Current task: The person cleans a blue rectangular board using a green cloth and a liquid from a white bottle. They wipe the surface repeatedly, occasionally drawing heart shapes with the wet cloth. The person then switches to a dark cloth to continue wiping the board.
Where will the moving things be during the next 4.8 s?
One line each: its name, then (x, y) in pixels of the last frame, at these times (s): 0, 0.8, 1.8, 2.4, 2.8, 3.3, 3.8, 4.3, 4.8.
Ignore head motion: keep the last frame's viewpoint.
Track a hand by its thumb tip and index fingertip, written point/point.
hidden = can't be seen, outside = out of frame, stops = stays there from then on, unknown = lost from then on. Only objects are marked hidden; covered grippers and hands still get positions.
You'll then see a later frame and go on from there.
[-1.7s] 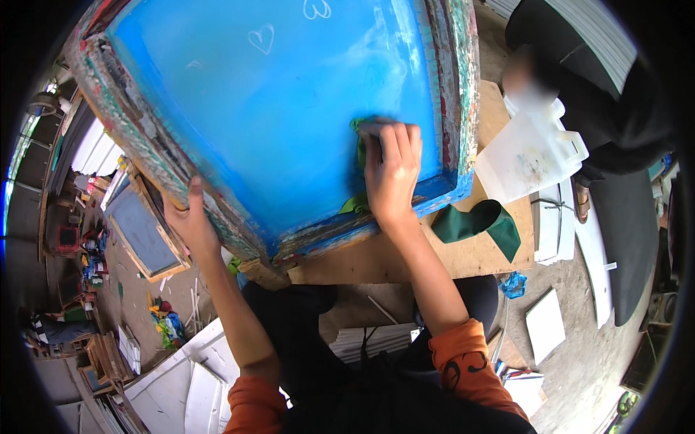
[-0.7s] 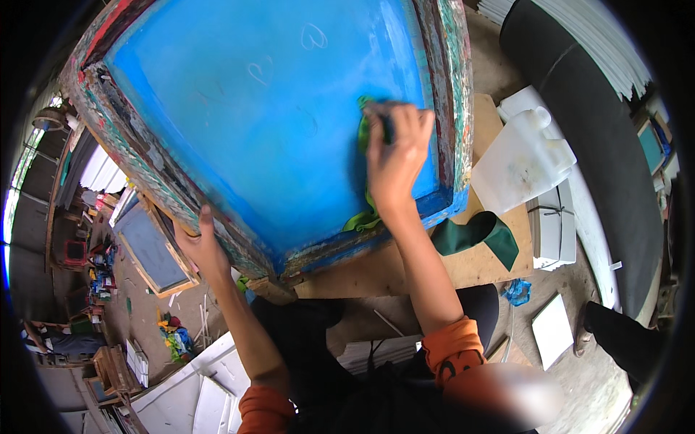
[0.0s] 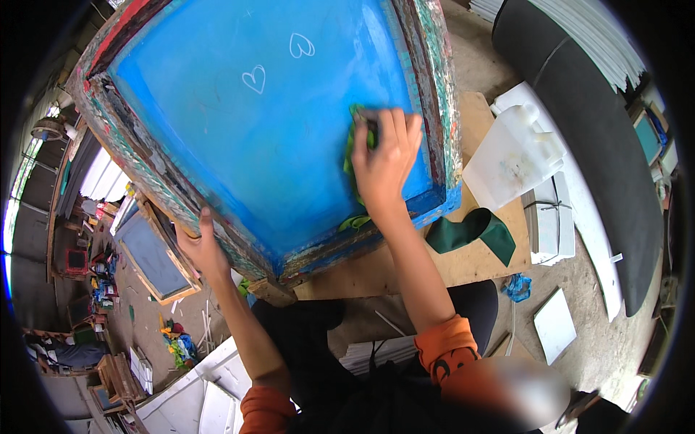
blue screen-printing frame: (277, 122) (274, 119) (271, 119) (270, 117) (272, 117) (272, 114) (277, 106) stops
light green cloth: (356, 150) (375, 167) (361, 148) (375, 123) (354, 109) (387, 180) (393, 149) (384, 105) (391, 120)
right hand: (363, 121)/(366, 119) (372, 126)/(377, 122) (361, 131)/(365, 130) (359, 113)/(366, 110) (343, 109)/(346, 101) (385, 131)/(380, 107) (363, 74)/(357, 56) (364, 17)/outside (399, 138)/(400, 111)

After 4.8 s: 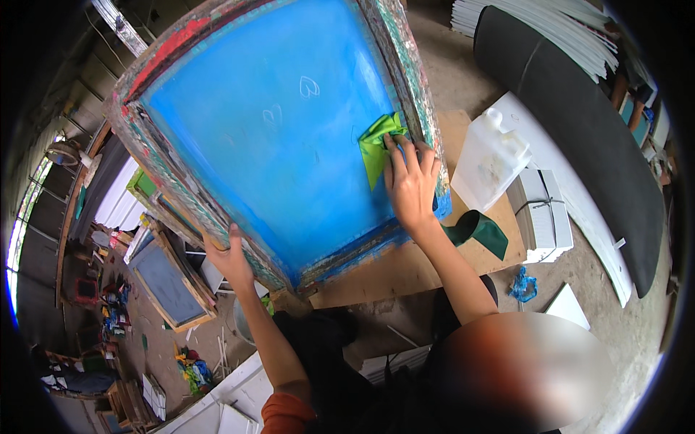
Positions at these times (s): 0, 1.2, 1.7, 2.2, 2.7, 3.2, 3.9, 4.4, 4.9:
blue screen-printing frame: (282, 136) (292, 154) (292, 157) (305, 154) (294, 131) (294, 157) (226, 183) (237, 161) (245, 159)
light green cloth: (378, 143) (314, 209) (340, 216) (312, 218) (340, 225) (458, 188) (453, 215) stops
left hand: (230, 222)/(204, 221) (219, 221)/(208, 215) (223, 218)/(213, 213) (238, 217)/(225, 210) (232, 208)/(223, 200) (223, 213)/(217, 211) (217, 233)/(192, 234) (239, 251)/(220, 212) (211, 227)/(231, 205)
right hand: (390, 159)/(387, 135) (335, 223)/(328, 211) (357, 226)/(351, 210) (329, 226)/(316, 213) (342, 237)/(342, 221) (451, 194)/(459, 179) (283, 319)/(269, 277) (329, 298)/(350, 242) (489, 203)/(438, 85)

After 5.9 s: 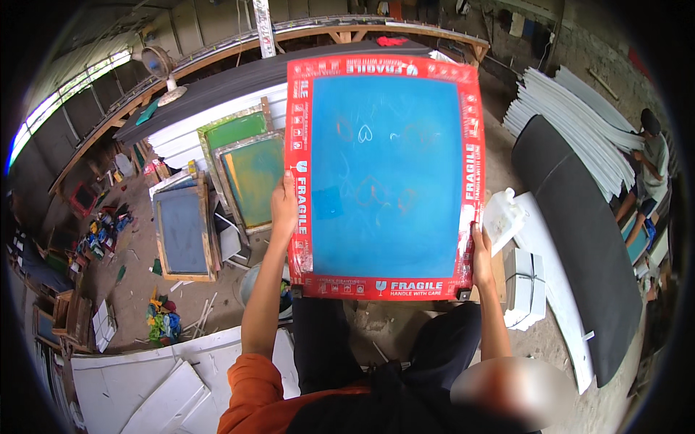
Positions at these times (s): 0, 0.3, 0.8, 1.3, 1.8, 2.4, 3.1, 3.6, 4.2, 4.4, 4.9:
blue screen-printing frame: (386, 179) (385, 214) (386, 227) (386, 230) (389, 223) stops
dark green cloth: (478, 273) (478, 273) (478, 273) (478, 273) (478, 273) (482, 273) (501, 239) (474, 209) (434, 190) (406, 224) (383, 240)
white plastic jug: (503, 219) (503, 219) (503, 219) (503, 219) (503, 219) (503, 219) (503, 219) (499, 221) (495, 213) (476, 217) (438, 226)
left hand: (286, 172)/(297, 177) (306, 195)/(318, 208) (320, 202)/(330, 215) (326, 210)/(319, 214) (337, 211)/(325, 205) (460, 262)/(458, 254) (497, 233)/(495, 223) (467, 195)/(464, 192) (427, 159)/(425, 162) (396, 177)/(394, 179) (370, 220)/(367, 205)
right hand: (477, 225)/(469, 219) (460, 235)/(451, 239) (453, 241)/(444, 250) (450, 243)/(442, 251) (468, 242)/(469, 238) (490, 278)/(496, 274) (513, 235)/(517, 230) (492, 222)/(516, 216) (495, 222)/(519, 196) (479, 230)/(499, 199) (448, 246)/(453, 212)

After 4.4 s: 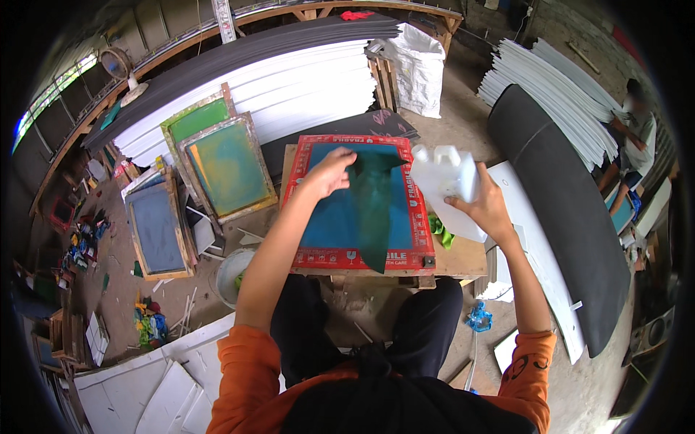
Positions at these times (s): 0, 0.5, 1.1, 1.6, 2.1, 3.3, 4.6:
blue screen-printing frame: (354, 200) (354, 200) (354, 200) (356, 200) (359, 196) (358, 164) (358, 163)
dark green cloth: (374, 201) (353, 218) stops
white plastic jug: (447, 190) (406, 201) (393, 204) (407, 202) (408, 206) (404, 178) (488, 180)
left hand: (360, 153)/(359, 155) (337, 199)/(334, 183) (304, 206)/(284, 204) (315, 205)/(287, 207) (298, 189)/(293, 205) (294, 173)/(290, 183) (290, 182)/(286, 185)
right hand: (451, 203)/(472, 171) (419, 221)/(423, 186) (406, 218)/(404, 189) (422, 218)/(422, 188) (424, 221)/(425, 191) (413, 193)/(417, 166) (480, 181)/(505, 181)

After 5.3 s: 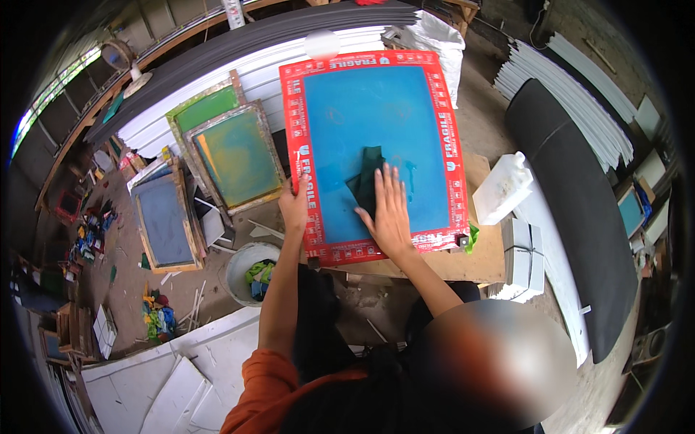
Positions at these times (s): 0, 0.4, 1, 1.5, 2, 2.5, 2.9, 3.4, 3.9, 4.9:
blue screen-printing frame: (375, 155) (374, 153) (379, 146) (378, 146) (387, 141) (387, 140) (383, 144) (387, 138) (392, 139) (381, 143)
dark green cloth: (370, 182) (378, 216) (428, 165) (365, 138) (350, 140) (365, 224) (371, 206) (434, 138) (385, 88) (460, 157)
left hand: (304, 175)/(300, 176) (301, 180)/(298, 178) (297, 177)/(297, 173) (288, 184)/(293, 179) (292, 188)/(295, 179) (306, 188)/(294, 175) (297, 185)/(291, 173) (296, 167)/(293, 156) (297, 175)/(294, 164) (297, 184)/(291, 172)
right hand: (363, 205)/(384, 169) (378, 222)/(371, 200) (416, 186)/(420, 160) (353, 153)/(344, 125) (339, 152)/(329, 124) (361, 232)/(345, 211) (371, 216)/(366, 191) (427, 150)/(438, 123) (374, 109)/(376, 74) (502, 121)/(497, 114)

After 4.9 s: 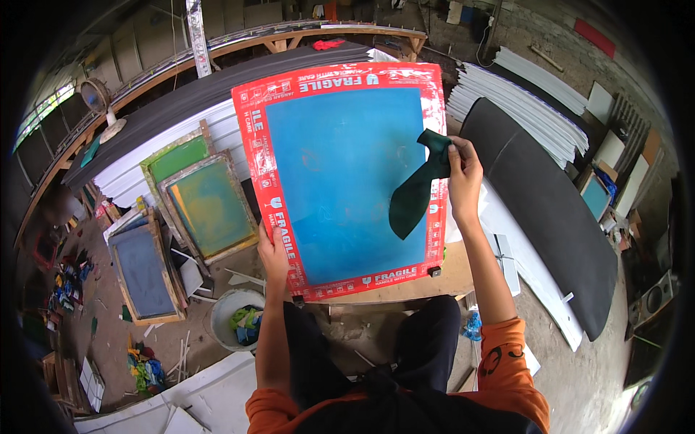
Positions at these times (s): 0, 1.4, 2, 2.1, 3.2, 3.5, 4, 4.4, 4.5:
blue screen-printing frame: (347, 182) (341, 180) (337, 179) (337, 179) (340, 182) (341, 183) (337, 189) (333, 195) (334, 195)
dark green cloth: (419, 184) (396, 225) (388, 222) (388, 216) (385, 210) (387, 244) (385, 232) (391, 225) (383, 232)
right hand: (452, 147)/(446, 141) (397, 246)/(392, 221) (386, 246)/(381, 219) (385, 243)/(380, 215) (371, 228)/(368, 201) (376, 260)/(374, 239) (372, 250)/(374, 228) (374, 237)/(379, 217) (367, 242)/(373, 222)

